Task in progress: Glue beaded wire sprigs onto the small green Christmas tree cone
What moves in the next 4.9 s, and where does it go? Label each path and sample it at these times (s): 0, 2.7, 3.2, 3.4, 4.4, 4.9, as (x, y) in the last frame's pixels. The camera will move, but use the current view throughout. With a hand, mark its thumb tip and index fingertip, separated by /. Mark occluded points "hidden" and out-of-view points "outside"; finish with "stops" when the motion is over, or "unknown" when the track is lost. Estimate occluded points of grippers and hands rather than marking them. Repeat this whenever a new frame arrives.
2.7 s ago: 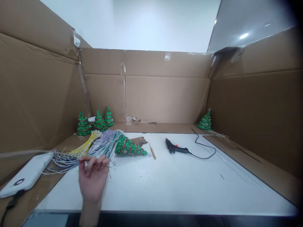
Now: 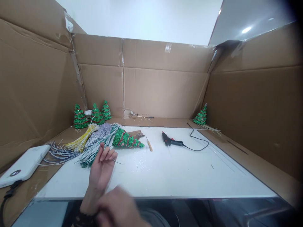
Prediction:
thin green wire: (112, 161) (151, 133) (149, 134) stops
right hand: (91, 226)/outside (156, 128)/(159, 136) (153, 131)/(152, 135) (151, 132)/(151, 134) (151, 132)/(151, 136) (149, 133)/(150, 138)

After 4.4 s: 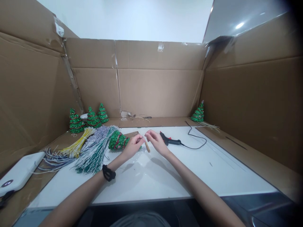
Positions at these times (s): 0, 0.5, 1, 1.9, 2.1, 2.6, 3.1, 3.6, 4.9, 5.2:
small green Christmas tree cone: (118, 141) (118, 141) (118, 141) (118, 141) (118, 141) (118, 141) (118, 141) (118, 141) (125, 140) (129, 138)
thin green wire: (144, 136) (144, 136) (143, 136) (143, 135) (148, 135) (158, 131) (159, 130) (152, 137) (172, 154) (175, 155)
left hand: (145, 139)/(144, 142) (145, 137)/(145, 142) (144, 137)/(143, 141) (146, 137)/(145, 139) (147, 139)/(145, 140) (140, 138)/(138, 140) (137, 136)/(135, 139) (136, 133)/(136, 136) (113, 141)/(112, 143) (118, 131)/(117, 135)
right hand: (146, 133)/(147, 137) (145, 135)/(147, 139) (144, 136)/(144, 138) (145, 136)/(145, 137) (155, 128)/(156, 129) (181, 123)/(184, 124) (186, 124)/(189, 125) (175, 126)/(177, 122) (143, 146)/(142, 148) (145, 143)/(144, 145)

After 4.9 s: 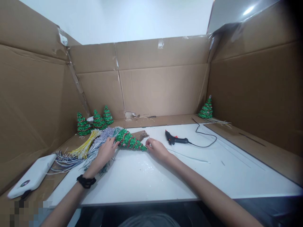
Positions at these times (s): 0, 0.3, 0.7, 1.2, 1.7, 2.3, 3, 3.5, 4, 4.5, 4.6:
brown cardboard scrap: (140, 136) (140, 136) (139, 137) (130, 149) (132, 152) stops
left hand: (118, 142)/(117, 144) (122, 131)/(122, 136) (127, 124)/(125, 130) (128, 129)/(124, 133) (108, 140)/(107, 142) (124, 130)/(123, 135) (125, 129)/(126, 132) (127, 129)/(129, 133) (127, 129)/(130, 135) stops
right hand: (148, 145)/(147, 147) (150, 143)/(148, 145) (150, 142)/(148, 143) (150, 142)/(149, 144) (152, 143)/(150, 142) (151, 139)/(149, 140) (150, 141)/(148, 144) (150, 141)/(149, 142) (150, 141)/(149, 143) stops

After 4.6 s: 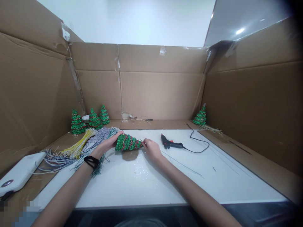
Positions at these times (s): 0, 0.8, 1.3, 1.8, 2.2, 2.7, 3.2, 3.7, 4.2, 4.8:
thin green wire: (173, 158) (180, 164) (178, 161) (174, 158) (176, 159) (177, 160) (176, 158) (176, 158) (175, 157) (174, 153)

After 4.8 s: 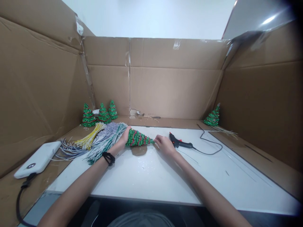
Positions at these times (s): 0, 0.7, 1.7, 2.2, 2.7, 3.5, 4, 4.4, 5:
thin green wire: (183, 153) (157, 140) (155, 141) stops
left hand: (131, 126)/(134, 130) (131, 127)/(135, 133) (123, 146)/(126, 144) (126, 144)/(129, 145) (129, 146)/(130, 147) (130, 144)/(129, 147) (128, 138)/(128, 142) (127, 145)/(128, 146) (124, 141)/(125, 144)
right hand: (154, 140)/(154, 143) (158, 139)/(157, 141) (159, 139)/(161, 141) (157, 139)/(158, 142) stops

